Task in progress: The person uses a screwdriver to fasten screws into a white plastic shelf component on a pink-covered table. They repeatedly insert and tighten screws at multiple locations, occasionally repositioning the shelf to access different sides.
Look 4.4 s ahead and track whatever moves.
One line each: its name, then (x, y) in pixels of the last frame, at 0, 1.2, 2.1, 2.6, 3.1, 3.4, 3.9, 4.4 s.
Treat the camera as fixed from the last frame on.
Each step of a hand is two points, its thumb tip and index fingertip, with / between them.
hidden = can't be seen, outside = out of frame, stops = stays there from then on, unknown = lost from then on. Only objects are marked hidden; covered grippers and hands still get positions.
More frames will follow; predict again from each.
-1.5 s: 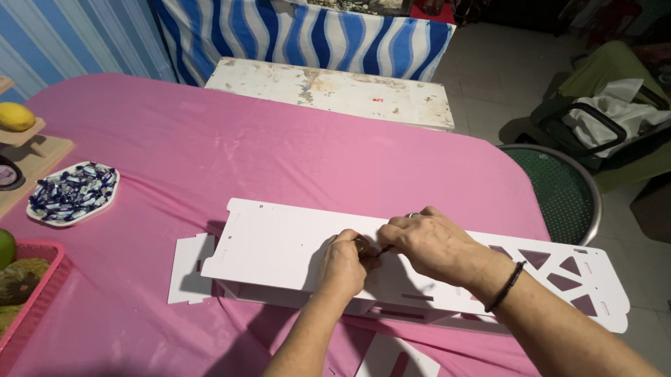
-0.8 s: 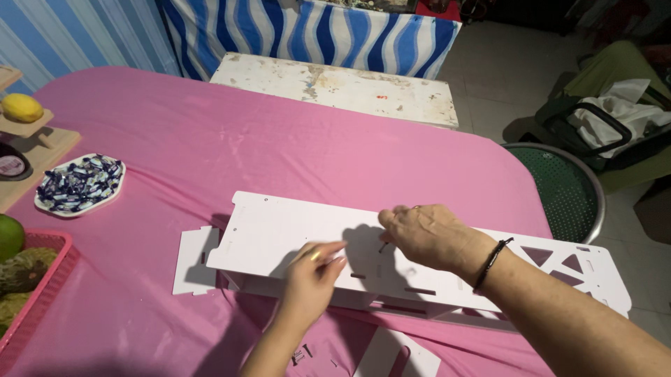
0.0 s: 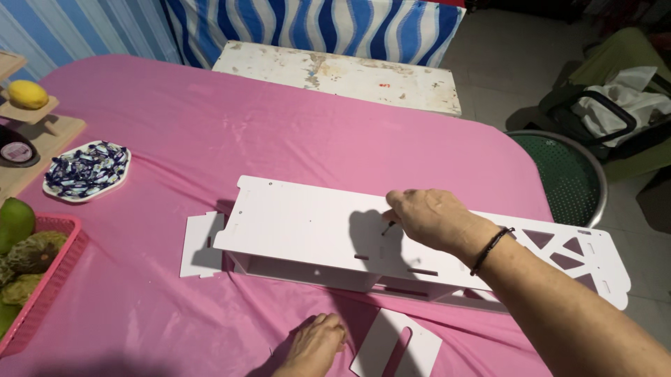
small black screwdriver: (391, 224) (400, 223) (393, 224) (437, 178) (542, 233) (518, 237) (505, 228) (495, 230)
left hand: (341, 346)/(339, 342) (269, 250)/(273, 238) (308, 233)/(308, 227) (355, 232)/(355, 226) (458, 234)/(460, 230) (459, 241)/(460, 240) (463, 244)/(462, 242) (458, 252)/(455, 241)
right hand: (391, 214)/(404, 209) (406, 214)/(419, 210) (389, 221)/(401, 209) (449, 178)/(446, 174) (554, 231)/(547, 233) (532, 234)/(523, 235) (506, 229)/(502, 229) (497, 235)/(493, 232)

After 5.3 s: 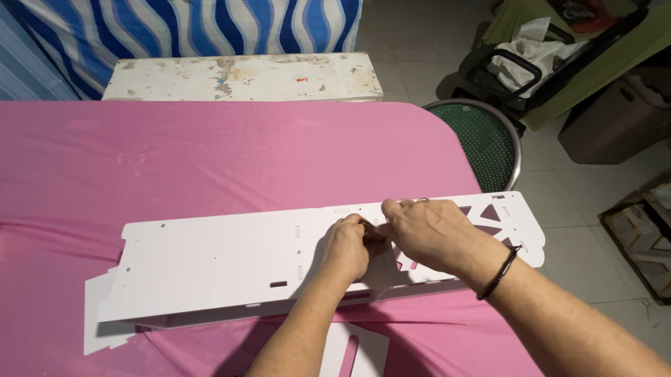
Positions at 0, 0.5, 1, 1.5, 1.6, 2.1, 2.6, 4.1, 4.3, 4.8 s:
small black screwdriver: (386, 232) (386, 231) (388, 231) (387, 228) (384, 227) (389, 230) (389, 229) (389, 229) (403, 202) (413, 230)
left hand: (370, 237)/(373, 236) (373, 241)/(378, 236) (377, 242)/(372, 234) (373, 240)/(376, 230) (376, 241)/(375, 231) (364, 247)/(378, 236) (364, 241)/(372, 238) (366, 240)/(380, 232) (323, 250)/(324, 235) (248, 365)/(243, 356)
right hand: (383, 228)/(396, 217) (391, 233)/(392, 216) (393, 237)/(386, 215) (395, 234)/(403, 220) (385, 234)/(405, 224) (393, 224)/(408, 215) (390, 231)/(398, 219) (400, 233)/(400, 214) (424, 198)/(416, 192) (431, 224)/(425, 235)

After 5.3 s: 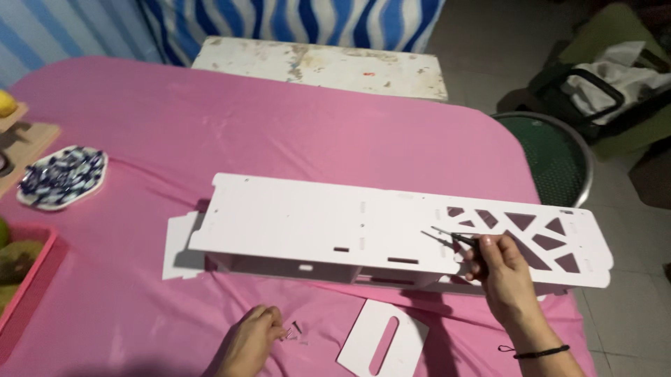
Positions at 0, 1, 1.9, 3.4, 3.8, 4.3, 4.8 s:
small black screwdriver: (467, 240) (467, 229) (468, 225) (445, 188) (436, 189) (429, 189) (427, 188)
left hand: (280, 331)/(278, 330) (325, 275)/(331, 272) (421, 190)/(432, 174) (414, 205)/(414, 199) (400, 208)/(411, 196) (398, 204)/(414, 197) (393, 206)/(411, 198)
right hand: (488, 239)/(477, 244) (489, 226)/(479, 233) (488, 224)/(475, 225) (450, 190)/(449, 184) (465, 188)/(435, 182) (444, 192)/(427, 176) (434, 187)/(433, 180)

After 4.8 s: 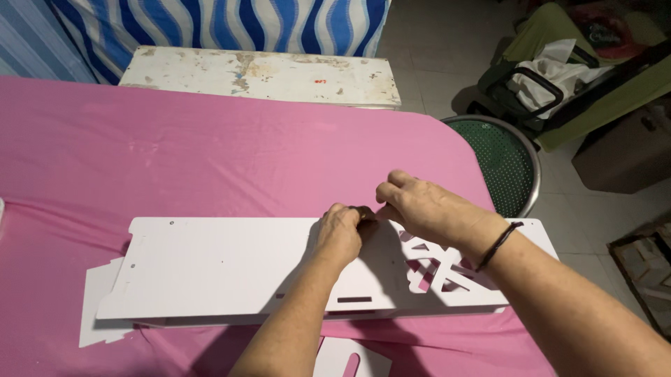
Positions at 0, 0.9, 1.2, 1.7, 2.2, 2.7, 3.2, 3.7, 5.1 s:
small black screwdriver: (382, 212) (381, 211) (381, 216) (385, 214) (385, 215) (384, 216) (384, 214) (385, 213) (392, 253)
left hand: (351, 226)/(370, 216) (351, 232)/(358, 216) (373, 225)/(372, 218) (363, 227)/(371, 217) (362, 225)/(373, 218) (358, 223)/(375, 215) (363, 223)/(372, 218) (353, 227)/(366, 219) outside
right hand: (388, 210)/(387, 202) (382, 200)/(390, 194) (377, 206)/(370, 196) (386, 202)/(390, 196) (382, 204)/(399, 201) (387, 208)/(395, 200) (397, 206)/(388, 194) (396, 206)/(391, 195) (405, 253)/(409, 272)

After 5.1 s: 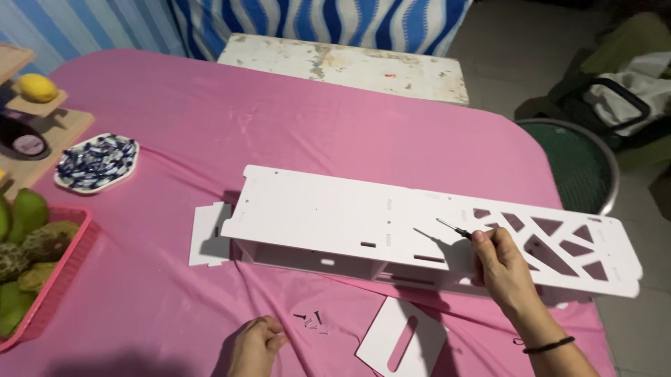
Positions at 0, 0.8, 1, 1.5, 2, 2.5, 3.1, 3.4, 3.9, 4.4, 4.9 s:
small black screwdriver: (464, 234) (475, 274) (514, 280) outside outside outside (669, 273) outside (666, 261) (660, 261) (652, 255)
left hand: (280, 340)/(276, 330) (258, 309)/(251, 309) (277, 297)/(272, 295) (597, 258)/(599, 258) (608, 259)/(611, 256) (606, 262)/(605, 261) (605, 266)/(607, 264) (609, 274)/(610, 258) (606, 271)/(603, 263) (593, 266)/(603, 260) (577, 266)/(579, 261)
right hand: (478, 234)/(479, 253) (491, 272)/(494, 287) (530, 281)/(530, 289) outside outside outside outside outside (661, 266)/(665, 260) outside/(663, 258) outside/(662, 243)

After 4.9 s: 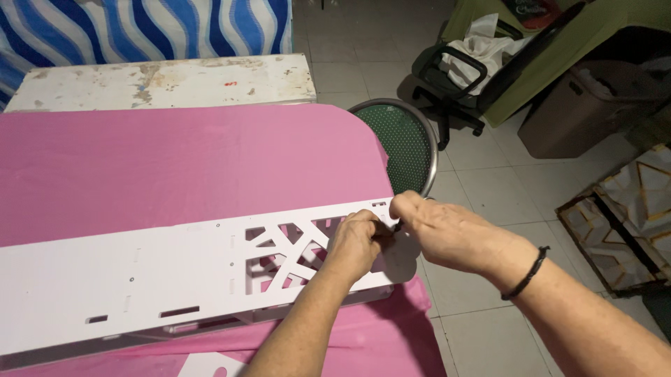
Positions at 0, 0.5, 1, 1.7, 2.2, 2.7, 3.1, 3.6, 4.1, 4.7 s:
right hand: (421, 222)/(405, 212) (398, 221)/(397, 208) (415, 222)/(401, 210) (396, 214)/(411, 207) (398, 208)/(409, 204) (394, 215)/(412, 209) (398, 216)/(405, 206) (387, 217)/(408, 210) (413, 208)/(406, 205) (391, 220)/(412, 217)

